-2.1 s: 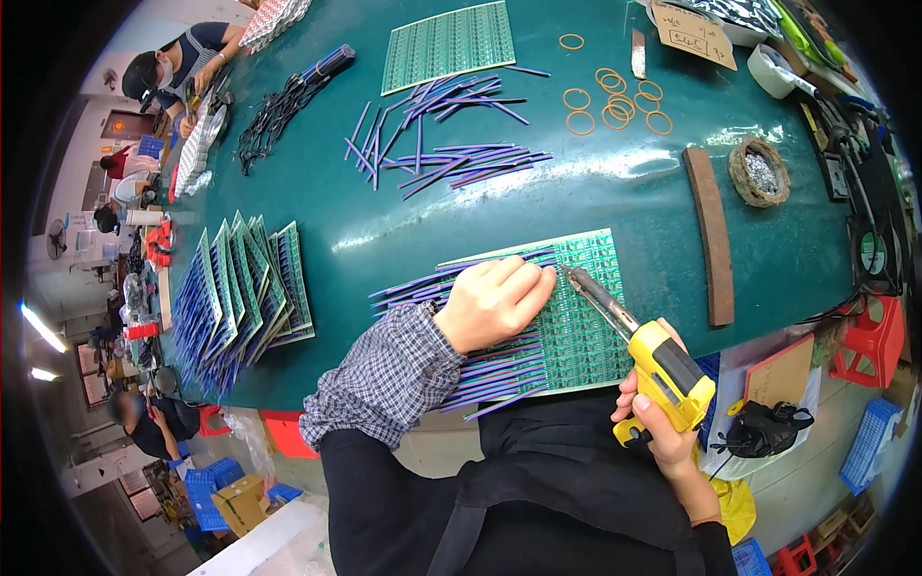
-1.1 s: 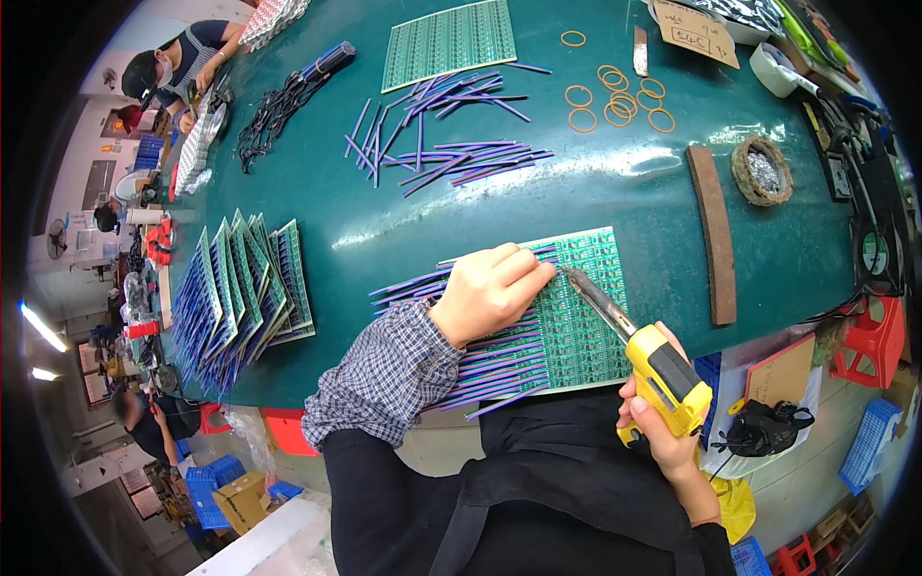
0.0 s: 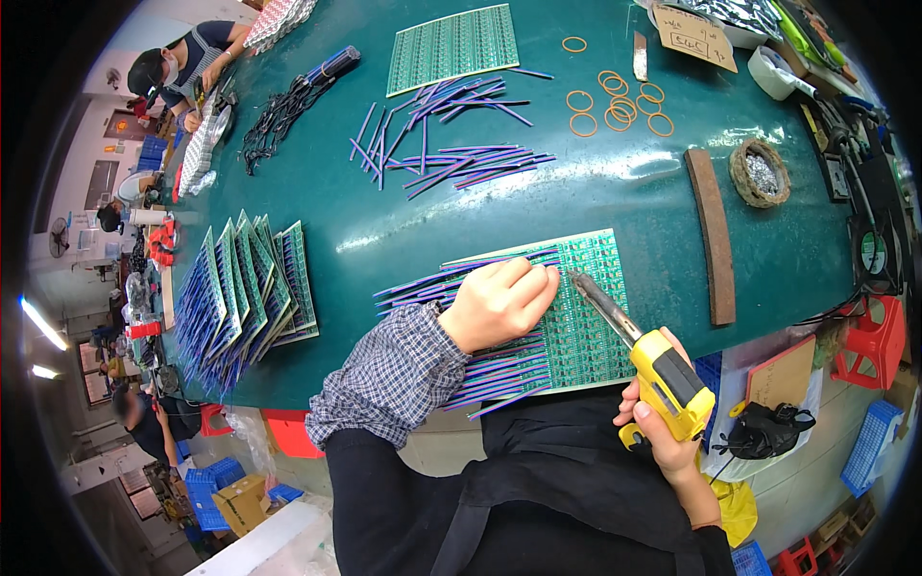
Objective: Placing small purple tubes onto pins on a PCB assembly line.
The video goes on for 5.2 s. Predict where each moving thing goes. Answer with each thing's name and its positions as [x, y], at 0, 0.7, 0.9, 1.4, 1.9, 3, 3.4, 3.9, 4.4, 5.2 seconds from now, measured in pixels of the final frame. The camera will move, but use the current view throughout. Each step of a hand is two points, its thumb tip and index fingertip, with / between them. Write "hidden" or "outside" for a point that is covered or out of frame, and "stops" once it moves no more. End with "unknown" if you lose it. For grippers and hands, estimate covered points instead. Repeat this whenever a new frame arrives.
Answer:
yellow soldering gun: [661, 370] [780, 355] [762, 352] [707, 365] [674, 374] [666, 377] [663, 380] [682, 377] [695, 370] [690, 367]
green circuit board panel with purple wires: [540, 318] [540, 318] [540, 318] [540, 318] [540, 318] [540, 318] [540, 318] [540, 318] [542, 295] [542, 295]
purple and blue wire pair: hidden hidden hidden [486, 171] [553, 273] [553, 274] [554, 275] [552, 276] hidden hidden
left hand: [534, 290]/[552, 273] [538, 288]/[546, 275] [544, 283]/[549, 270] [504, 170]/[504, 159] [538, 296]/[550, 281] [538, 296]/[557, 280] [537, 300]/[556, 280] [544, 294]/[552, 281] [535, 274]/[546, 260] [540, 262]/[553, 248]
right hand: [637, 401]/[661, 333] [749, 389]/[790, 304] [734, 391]/[769, 302] [679, 401]/[709, 326] [652, 410]/[671, 340] [643, 408]/[666, 340] [639, 411]/[660, 343] [651, 413]/[678, 342] [666, 405]/[695, 332] [665, 404]/[690, 328]

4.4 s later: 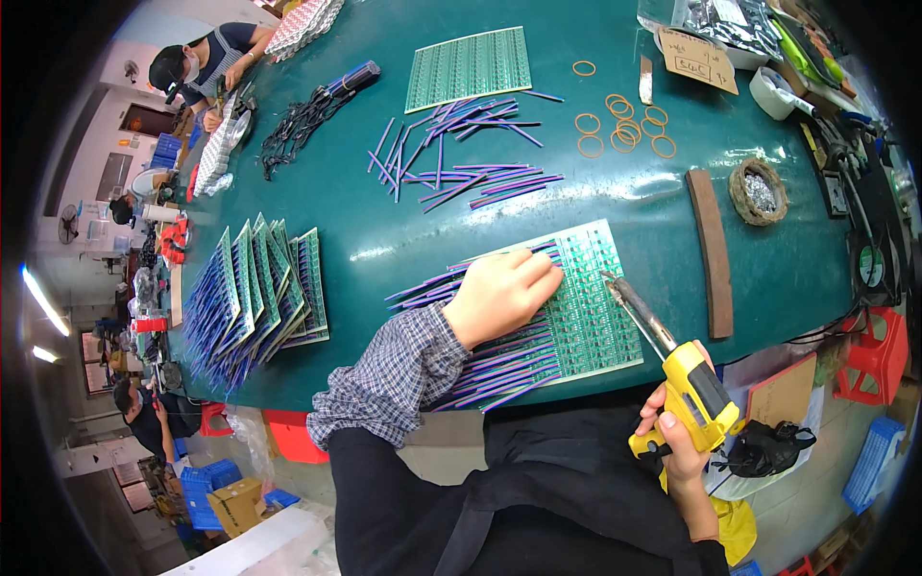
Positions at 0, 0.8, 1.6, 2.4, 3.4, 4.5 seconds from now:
yellow soldering gun: [693, 382] [689, 379] [659, 370] [659, 378] [683, 379] [669, 383]
left hand: [542, 288]/[552, 274] [547, 276]/[559, 263] [540, 305]/[559, 283] [544, 303]/[561, 283] [545, 290]/[552, 278] [545, 310]/[563, 292]
right hand: [664, 415]/[694, 346] [663, 414]/[689, 342] [634, 408]/[657, 338] [635, 415]/[658, 345] [654, 413]/[681, 344] [646, 416]/[668, 350]

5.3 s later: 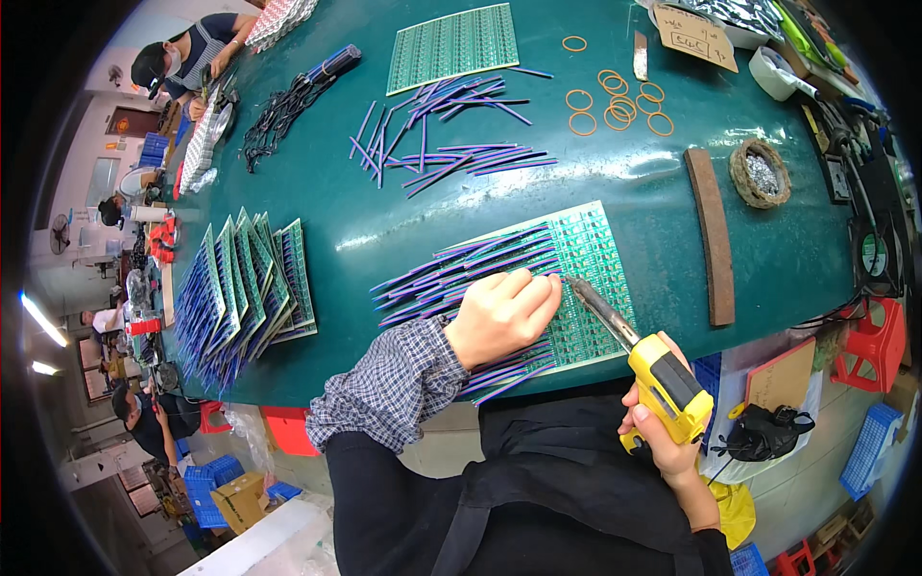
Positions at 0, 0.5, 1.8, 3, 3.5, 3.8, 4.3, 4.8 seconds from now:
yellow soldering gun: [660, 374] [658, 378] [710, 323] [700, 344] [698, 329] [705, 342] [705, 369] [673, 384]
purple and blue wire pair: hidden hidden hidden hidden hidden [508, 164] [499, 222] [550, 285]
left hand: [540, 299]/[556, 279] [542, 299]/[550, 285] [547, 303]/[542, 292] [534, 257]/[543, 244] [531, 240]/[537, 227] [495, 179]/[498, 164] [511, 231]/[520, 212] [530, 307]/[553, 288]
right hand: [636, 410]/[661, 337] [635, 411]/[655, 343] [680, 368]/[685, 323] [677, 381]/[693, 313] [673, 366]/[677, 307] [679, 383]/[680, 326] [678, 411]/[696, 332] [649, 422]/[672, 347]

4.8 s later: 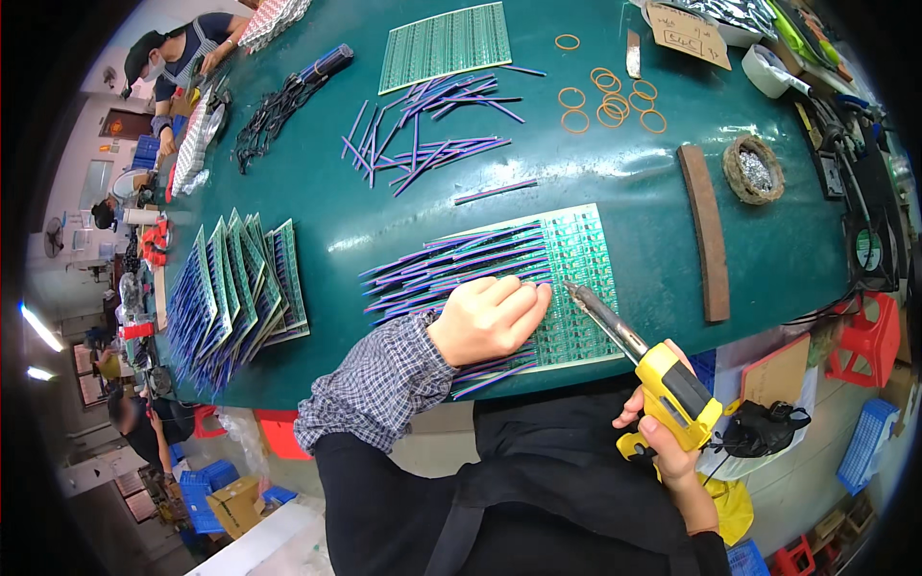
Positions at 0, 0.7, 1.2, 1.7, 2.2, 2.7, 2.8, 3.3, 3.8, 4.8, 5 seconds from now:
yellow soldering gun: [668, 382] [658, 384] [656, 387] [651, 389] [693, 375] [701, 372] [701, 372] [684, 376] [661, 373] stops
purple and blue wire pair: [497, 190] [497, 190] [497, 190] [497, 190] [497, 190] [497, 190] [497, 190] [540, 250] [547, 280] stops
left hand: [523, 306]/[547, 286] [528, 309]/[540, 289] [528, 305]/[543, 288] [531, 305]/[548, 288] [530, 305]/[546, 288] [539, 264]/[540, 253] [527, 218]/[525, 205] [530, 258]/[537, 245] [532, 303]/[549, 284] stops
right hand: [645, 420]/[667, 344] [632, 420]/[655, 344] [632, 421]/[654, 347] [630, 421]/[649, 352] [661, 411]/[687, 336] [671, 408]/[698, 334] [671, 408]/[698, 336] [663, 412]/[681, 339] [638, 410]/[658, 338] stops

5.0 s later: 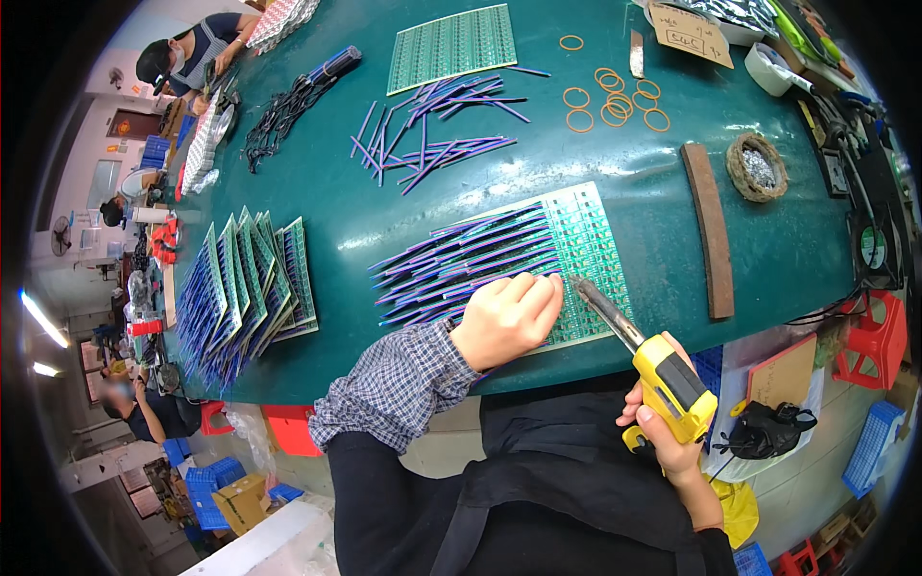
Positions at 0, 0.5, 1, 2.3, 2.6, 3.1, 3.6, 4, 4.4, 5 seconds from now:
yellow soldering gun: [664, 374] [661, 379] [680, 376] [683, 378] [672, 378] [664, 380] stops
right hand: [638, 407]/[662, 336] [639, 409]/[659, 342] [652, 411]/[681, 337] [659, 413]/[681, 341] [647, 414]/[669, 344] [641, 415]/[664, 343] [642, 416]/[664, 346] [641, 413]/[660, 346] [643, 418]/[664, 350] [642, 420]/[663, 350]

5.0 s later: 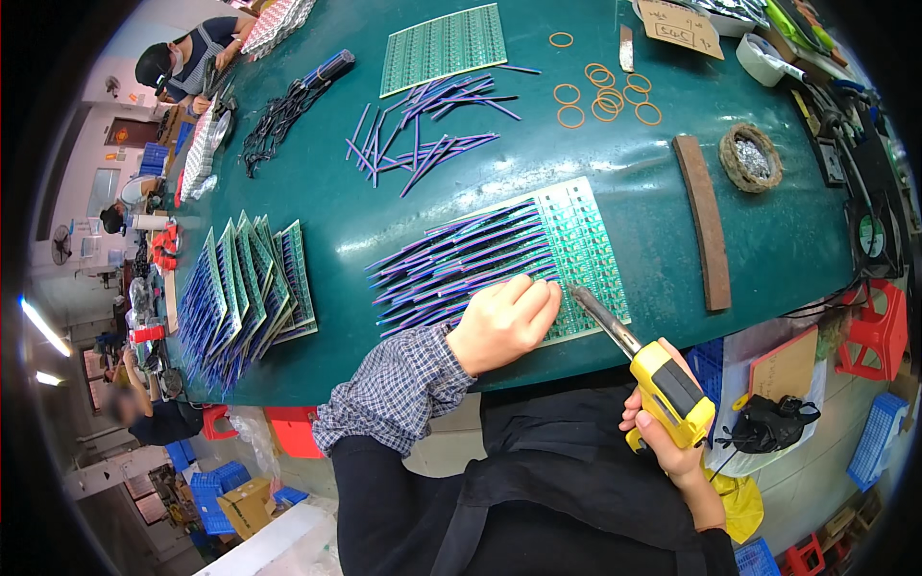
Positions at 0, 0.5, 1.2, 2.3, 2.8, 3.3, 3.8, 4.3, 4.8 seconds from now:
yellow soldering gun: [661, 382] [671, 383] [740, 336] [740, 321] [683, 350] [659, 356] [656, 359] [654, 364] [658, 367]
purple and blue wire pair: hidden hidden hidden [483, 137] [535, 253] [542, 268] stops
left hand: [538, 304]/[555, 285] [540, 304]/[553, 287] [540, 303]/[550, 289] [481, 146]/[476, 141] [521, 255]/[530, 241] [527, 289]/[542, 271] [528, 289]/[542, 273] [532, 291]/[537, 276] [530, 292]/[535, 279]
right hand: [639, 415]/[659, 344] [644, 416]/[668, 346] [713, 362]/[750, 294] [712, 348]/[749, 280] [660, 388]/[673, 317] [635, 391]/[652, 325] [632, 394]/[648, 333] [630, 399]/[650, 330] [634, 400]/[649, 339]

